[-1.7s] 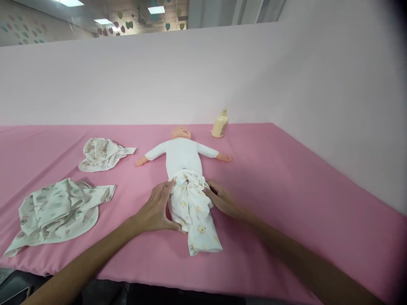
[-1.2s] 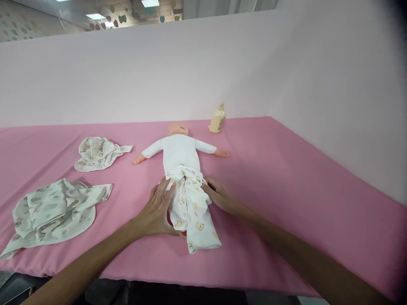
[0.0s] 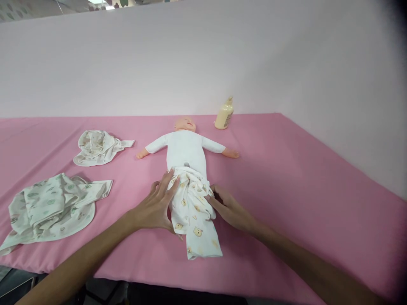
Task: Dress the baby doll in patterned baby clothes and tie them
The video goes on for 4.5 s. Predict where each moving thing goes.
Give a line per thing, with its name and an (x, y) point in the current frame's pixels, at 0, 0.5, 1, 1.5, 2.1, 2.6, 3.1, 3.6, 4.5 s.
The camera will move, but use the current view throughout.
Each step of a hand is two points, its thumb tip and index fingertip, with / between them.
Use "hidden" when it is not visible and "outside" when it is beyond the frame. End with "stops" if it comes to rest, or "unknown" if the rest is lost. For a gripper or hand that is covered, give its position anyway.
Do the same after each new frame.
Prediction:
white baby pants with yellow bear print: (193, 208) (193, 208) (193, 210) (193, 211) (194, 212) (193, 212) (193, 212) (195, 222) (200, 221)
left hand: (180, 235)/(179, 178) (180, 232)/(178, 175) (180, 229)/(171, 169) (181, 232)/(168, 176) (183, 241)/(172, 182) (179, 238)/(172, 181) (180, 239)/(170, 177) (186, 245)/(172, 182) (183, 238)/(183, 193)
right hand: (206, 194)/(211, 202) (206, 194)/(212, 202) (205, 194)/(211, 202) (206, 193)/(212, 201) (206, 194)/(210, 201) (206, 197)/(215, 204) (199, 195)/(203, 184) (183, 197)/(192, 201) (217, 227)/(215, 193)

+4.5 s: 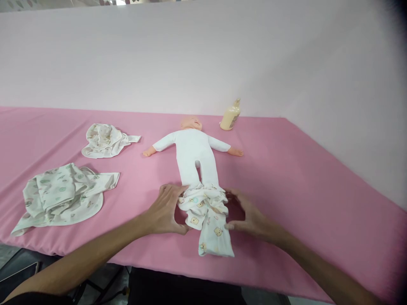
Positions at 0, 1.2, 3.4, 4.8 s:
white baby pants with yellow bear print: (207, 214) (212, 226) (223, 155) hidden
left hand: (190, 229)/(191, 186) (195, 235)/(195, 202) unknown
right hand: (222, 221)/(221, 189) (219, 223)/(221, 208) unknown

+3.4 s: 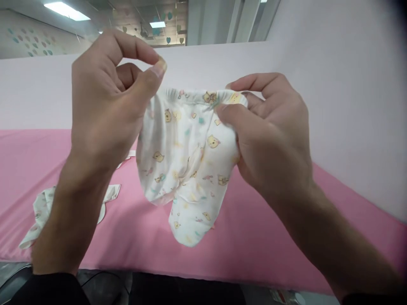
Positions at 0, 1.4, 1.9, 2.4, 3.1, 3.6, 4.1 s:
white baby pants with yellow bear print: (191, 157) hidden hidden (107, 152) stops
folded baby pants with green print: (46, 206) (46, 206) (46, 206) (46, 206) (46, 206) (65, 197) (64, 199)
right hand: (219, 112)/(226, 95) (185, 178)/(181, 174) (208, 187)/(203, 188) (212, 186)/(211, 191) (211, 186)/(210, 189) (208, 188)/(208, 192) (206, 182)/(206, 177)

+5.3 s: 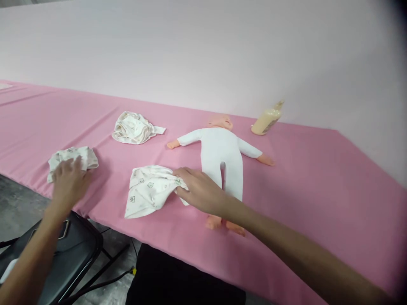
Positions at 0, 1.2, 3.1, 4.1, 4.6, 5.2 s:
white baby wrap shirt with green print: (151, 190) (243, 176) (254, 171) (245, 213) (241, 217) (243, 222)
left hand: (95, 170)/(82, 156) (208, 142)/(204, 144) (213, 148)/(208, 132) outside (211, 181)/(204, 179) (211, 212)/(206, 198)
right hand: (180, 185)/(174, 179) (270, 140)/(285, 167) (302, 111)/(289, 125) (290, 167)/(297, 192) (272, 193)/(294, 203) (268, 196)/(283, 206)

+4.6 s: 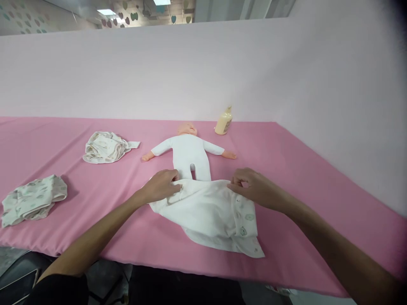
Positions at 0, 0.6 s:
left hand: (180, 186)/(174, 185) (178, 214)/(177, 202)

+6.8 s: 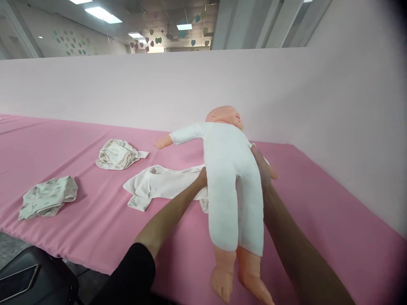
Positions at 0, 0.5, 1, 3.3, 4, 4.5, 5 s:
baby doll with white cloth body: (232, 163) (232, 163) (229, 164) (179, 174) stops
white baby wrap shirt with green print: hidden (181, 183) (183, 177) (205, 188) stops
right hand: (251, 147)/(238, 150) (251, 147)/(240, 147) (248, 148)/(227, 149) (185, 162)/(181, 159) (190, 162)/(183, 164) (229, 171)/(232, 176) (230, 167)/(233, 170)

